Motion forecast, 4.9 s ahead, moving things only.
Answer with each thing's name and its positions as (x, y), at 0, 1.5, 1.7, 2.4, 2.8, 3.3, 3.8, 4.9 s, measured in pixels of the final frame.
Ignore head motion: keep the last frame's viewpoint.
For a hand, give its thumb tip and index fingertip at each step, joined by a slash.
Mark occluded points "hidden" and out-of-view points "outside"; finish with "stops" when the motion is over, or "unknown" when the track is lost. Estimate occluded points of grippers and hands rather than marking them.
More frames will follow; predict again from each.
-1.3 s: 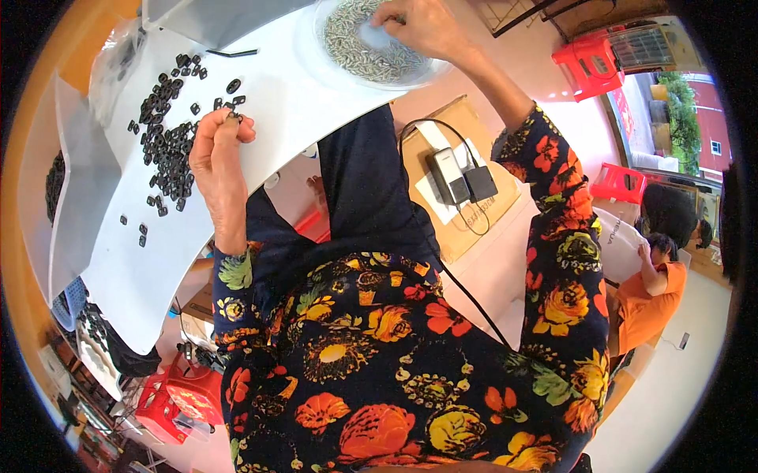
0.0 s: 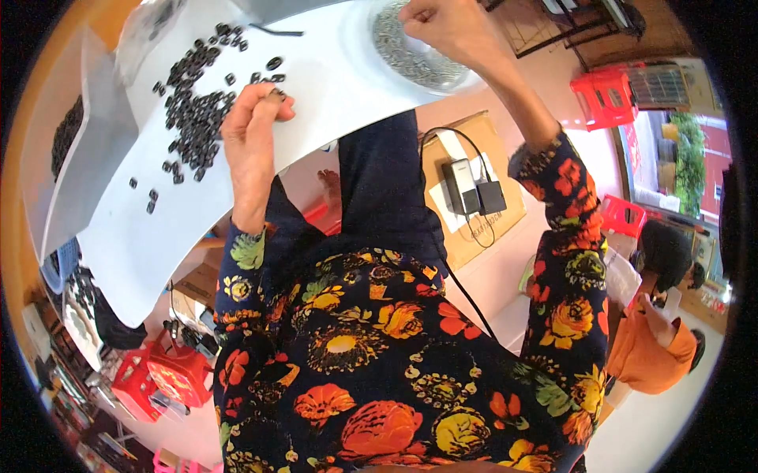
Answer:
small black plastic buckle insert: (277, 93) (288, 86) (290, 86) (283, 89) (281, 84) (299, 78) (302, 70) (293, 83)
left hand: (269, 98)/(278, 91) (281, 90)/(290, 88) (287, 94)/(296, 90) (282, 94)/(291, 92) (277, 91)/(288, 92) (273, 57)/(271, 47) (285, 59)/(283, 52) (275, 61)/(287, 76)
right hand: (411, 22)/(418, 17) (297, 75)/(289, 73) (298, 76)/(294, 79) (288, 77)/(285, 81) (288, 79)/(286, 80) (303, 78)/(298, 73) (307, 70)/(300, 65) (303, 81)/(297, 57)

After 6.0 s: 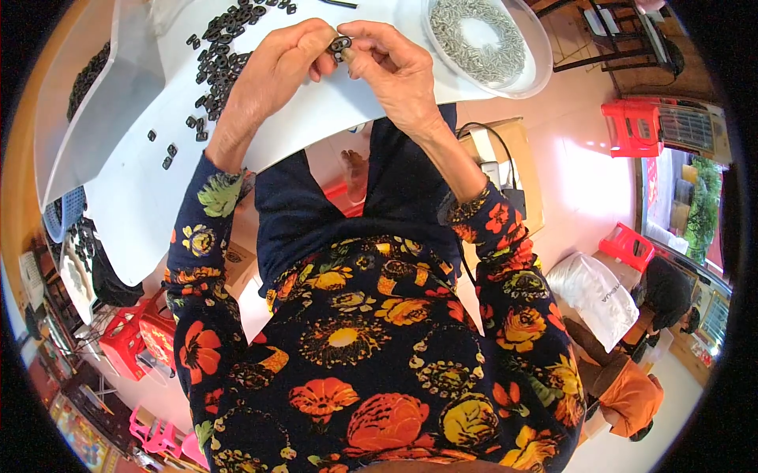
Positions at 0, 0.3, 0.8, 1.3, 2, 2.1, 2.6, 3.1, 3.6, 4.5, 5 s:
black oval plastic buckle shell: (340, 44) (342, 42) (336, 51) (340, 54) (343, 61) (345, 61) (347, 56) hidden hidden hidden hidden
left hand: (329, 37)/(332, 58) (330, 43)/(339, 58) (327, 41)/(333, 61) (331, 44)/(336, 61) (334, 51)/(345, 57) (336, 51)/(346, 59) (336, 49)/(342, 66) (320, 72)/(334, 97) (314, 70)/(329, 102) (313, 67)/(327, 94) (314, 69)/(329, 83)
right hand: (350, 55)/(343, 31) (349, 56)/(344, 30) (335, 71)/(333, 39) (335, 72)/(330, 40) (333, 77)/(333, 48) (335, 77)/(336, 50) (342, 70)/(337, 50) outside (280, 0)/outside (298, 34)/(296, 32) (306, 36)/(305, 29)

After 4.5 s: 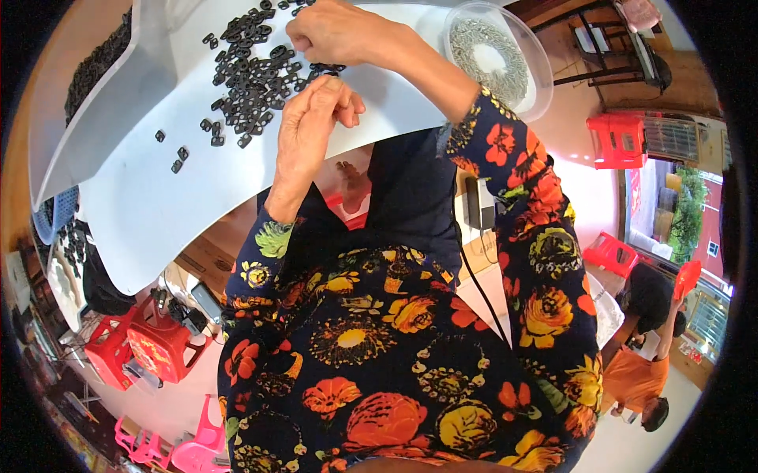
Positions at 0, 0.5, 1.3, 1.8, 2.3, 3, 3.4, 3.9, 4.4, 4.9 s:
small black plastic buckle insert: hidden hidden (328, 81) (326, 82) (328, 87) (335, 87) (341, 88) stops
left hand: (333, 80)/(343, 108) (332, 82)/(344, 97) (327, 87)/(333, 79) (320, 85)/(326, 78) (322, 91)/(327, 82) (329, 85)/(338, 84) (334, 88)/(343, 87) stops
right hand: (312, 46)/(309, 44) (321, 48)/(320, 42) (342, 79)/(336, 76) (470, 41)/(474, 43) (467, 47)/(469, 49) (389, 54)/(381, 51) (356, 72)/(346, 67) (354, 79)/(349, 67) (354, 77)/(346, 75) (348, 76)/(346, 83)

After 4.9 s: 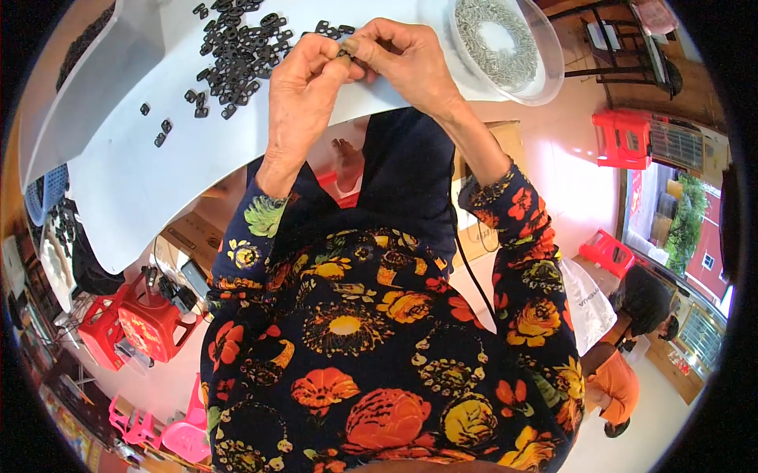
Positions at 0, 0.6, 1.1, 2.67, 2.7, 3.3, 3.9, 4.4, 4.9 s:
small black plastic buckle insert: (345, 53) (337, 43) (347, 38) (358, 27) (358, 27) (363, 22) (355, 31) (357, 28) hidden
left hand: (345, 56)/(344, 60) (331, 52)/(336, 55) (259, 20)/(263, 10) (328, 4)/outside (330, 6)/outside (344, 19)/(352, 24) (345, 13)/(354, 14) (335, 23)/(348, 37) (338, 27)/(343, 34)
right hand: (351, 43)/(349, 51) (345, 44)/(341, 44) (352, 46)/(353, 41) (359, 39)/(359, 43) (358, 38)/(359, 43) (365, 31)/(363, 37) (360, 38)/(361, 44) stops

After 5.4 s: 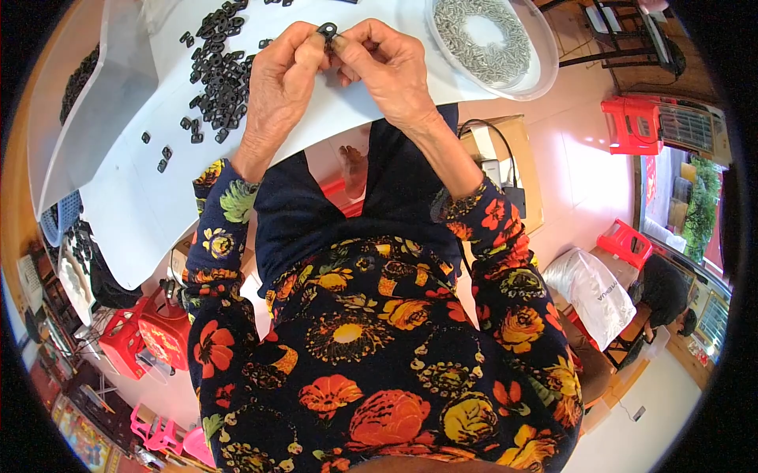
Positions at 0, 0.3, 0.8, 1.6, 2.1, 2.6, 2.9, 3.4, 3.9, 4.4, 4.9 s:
black oval plastic buckle shell: (327, 32) (327, 32) (326, 32) (333, 42) (332, 42) (332, 43) (330, 47) (335, 50) (337, 52) (339, 48) (351, 45)
left hand: (316, 41)/(323, 50) (316, 39)/(327, 48) (314, 40)/(326, 45) (315, 44)/(329, 55) (316, 45)/(325, 62) (316, 46)/(327, 60) (313, 46)/(325, 60) (319, 50)/(321, 67) (322, 50)/(322, 68) (323, 43)/(325, 59) (337, 44)/(337, 59)
right hand: (338, 44)/(338, 52) (341, 44)/(339, 52) (339, 39)/(336, 47) (330, 63)/(326, 31) (340, 57)/(333, 19) (333, 60)/(325, 34) (332, 66)/(325, 36) (333, 65)/(332, 42) (335, 62)/(338, 45) (333, 65)/(335, 41) (344, 59)/(344, 42)

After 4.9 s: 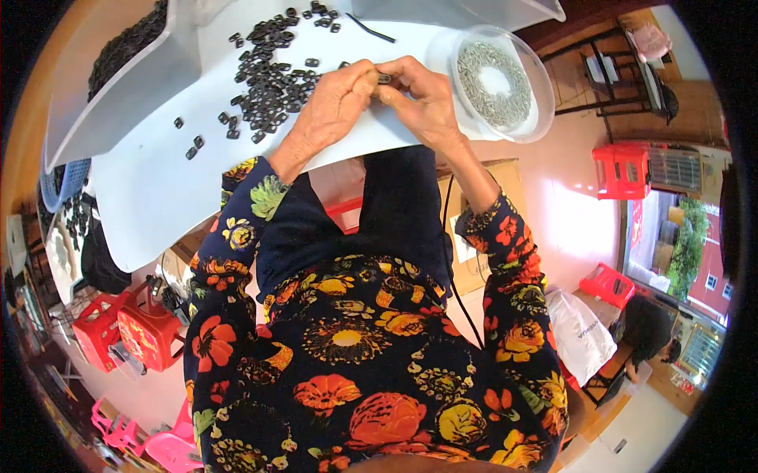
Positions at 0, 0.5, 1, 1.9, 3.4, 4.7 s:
small black plastic buckle insert: hidden hidden hidden hidden (361, 80) (348, 94)
left hand: (373, 75)/(369, 88) (358, 90)/(367, 113) (358, 90)/(372, 114) (347, 82)/(365, 99) (354, 82)/(365, 87) (341, 96)/(349, 97)
right hand: (376, 89)/(378, 74) outside (333, 20)/(336, 18) (331, 41)/(325, 34) (368, 73)/(364, 77) (504, 70)/(504, 67)

